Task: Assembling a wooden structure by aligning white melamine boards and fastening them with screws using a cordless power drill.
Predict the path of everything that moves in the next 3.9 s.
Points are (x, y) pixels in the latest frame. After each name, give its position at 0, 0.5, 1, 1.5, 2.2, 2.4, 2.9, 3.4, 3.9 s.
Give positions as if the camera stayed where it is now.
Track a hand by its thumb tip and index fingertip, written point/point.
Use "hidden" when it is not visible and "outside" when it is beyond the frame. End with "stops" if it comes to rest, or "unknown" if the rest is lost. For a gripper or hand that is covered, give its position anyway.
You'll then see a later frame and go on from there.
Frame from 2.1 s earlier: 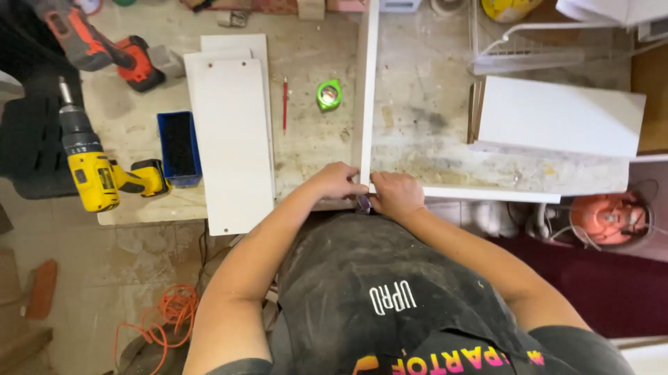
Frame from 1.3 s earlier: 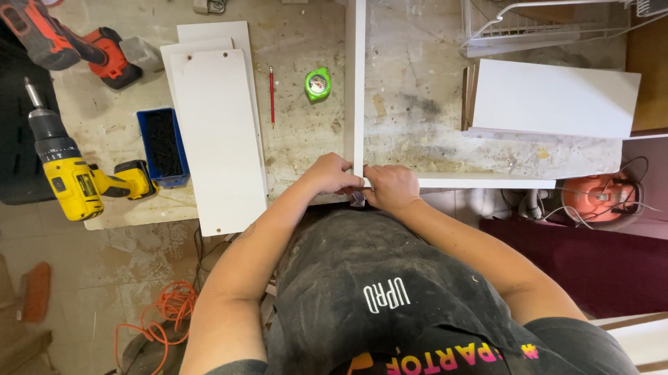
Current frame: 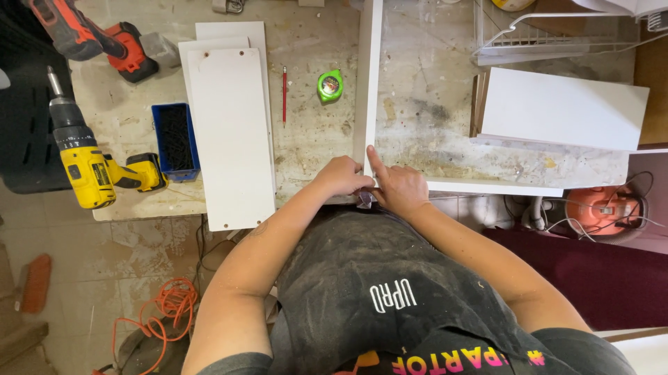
left hand: (383, 188)/(360, 173) (377, 183)/(360, 179) (375, 182)/(360, 182) (379, 187)/(365, 180) (196, 152)/(193, 149) (186, 168)/(181, 171) (149, 177)/(122, 185) (183, 130)/(173, 116) (182, 134)/(189, 132)

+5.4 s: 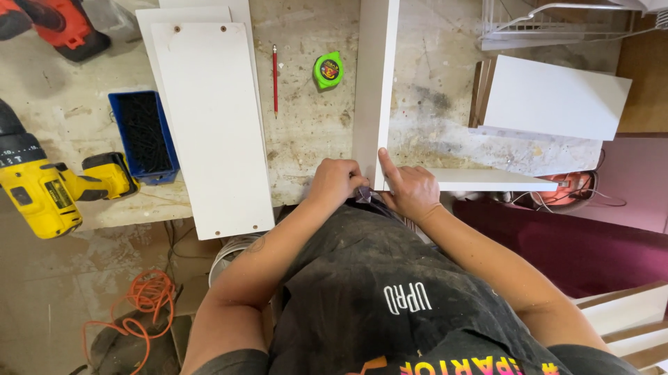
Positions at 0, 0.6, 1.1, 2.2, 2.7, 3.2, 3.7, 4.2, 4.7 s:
yellow cordless drill: (40, 193) (40, 193) (40, 193) (40, 193) (40, 193) (40, 193) (47, 189) (73, 245) (242, 182)
left hand: (367, 180)/(359, 181) (356, 177)/(355, 179) (366, 181)/(364, 178) (352, 180)/(358, 175) (353, 180)/(348, 181) (331, 187)/(318, 170) (113, 171)/(72, 160) (126, 257)/(136, 261) (265, 202)/(251, 225)

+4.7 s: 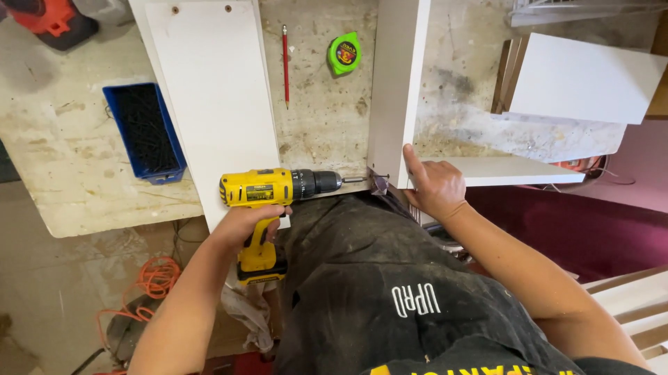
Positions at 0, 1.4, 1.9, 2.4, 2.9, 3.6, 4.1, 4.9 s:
yellow cordless drill: (264, 191) (266, 193) (292, 208) (362, 261) (380, 273) (376, 271) (299, 249) (282, 236)
left hand: (285, 205)/(270, 229) (287, 206)/(277, 223) (312, 219)/(300, 233) (353, 249)/(354, 220) (360, 262)/(365, 229) (362, 257)/(365, 229) (292, 229)/(307, 226) (303, 233)/(292, 252)
right hand: (405, 184)/(408, 150) (404, 184)/(410, 150) (415, 193)/(426, 157) (452, 216)/(469, 165) (423, 266)/(409, 229) (421, 258)/(408, 231) (440, 212)/(440, 184) (410, 193)/(412, 173)

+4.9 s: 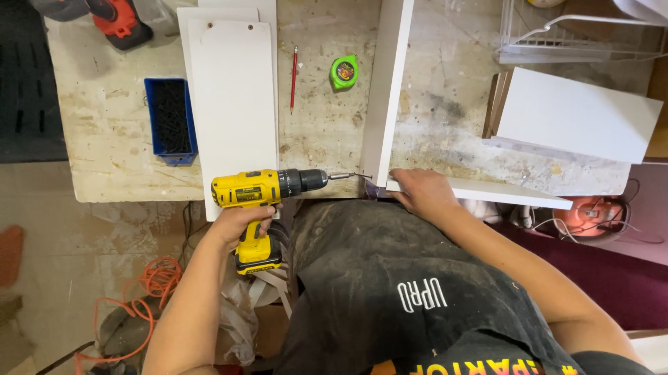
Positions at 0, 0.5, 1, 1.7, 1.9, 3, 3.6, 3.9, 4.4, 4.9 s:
yellow cordless drill: (253, 191) (256, 174) (256, 170) stops
left hand: (280, 208)/(267, 223) (274, 195)/(267, 199) (275, 190)/(267, 196) (275, 189)/(271, 193) (275, 190)/(273, 193) (273, 190)/(274, 192) (275, 192)/(274, 192) (275, 191)/(274, 193) (279, 189)/(267, 199) (275, 187)/(268, 193)

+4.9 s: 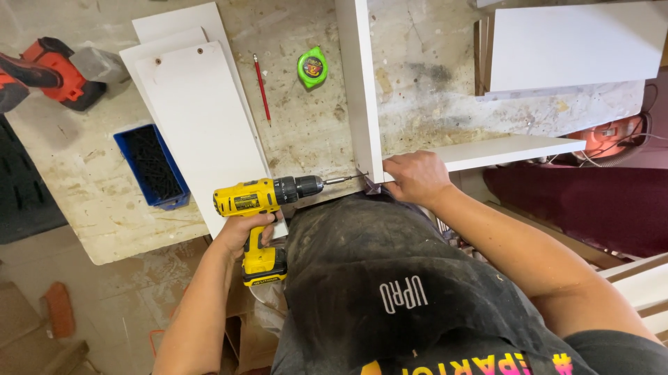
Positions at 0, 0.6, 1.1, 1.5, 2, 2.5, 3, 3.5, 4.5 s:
yellow cordless drill: (253, 200) (254, 200) (252, 193) (257, 192) (261, 191) (262, 191) (268, 188) (271, 186) (276, 195)
left hand: (276, 215)/(272, 222) (278, 217)/(276, 218) (277, 210)/(274, 217) (280, 211)/(275, 219) (285, 207)/(280, 218) (287, 205)/(280, 223) (292, 201)/(280, 225) (296, 199)/(288, 220) (298, 211)/(298, 223)

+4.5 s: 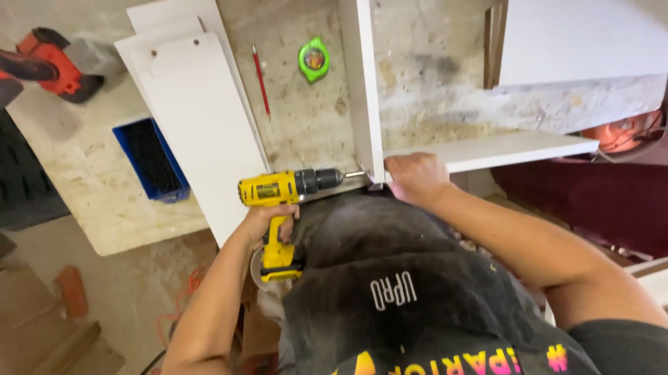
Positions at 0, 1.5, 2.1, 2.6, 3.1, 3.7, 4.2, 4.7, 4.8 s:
yellow cordless drill: (273, 191) (278, 192) (278, 195) (270, 189) (261, 185) (266, 182) (273, 181) (217, 208) (215, 209)
left hand: (296, 207)/(296, 219) (298, 213)/(300, 212) (303, 215)/(297, 224) (297, 209)/(295, 211) (287, 204)/(284, 211) (288, 196)/(290, 210) (295, 196)/(300, 206) (251, 216)/(247, 235) (241, 213)/(231, 215)

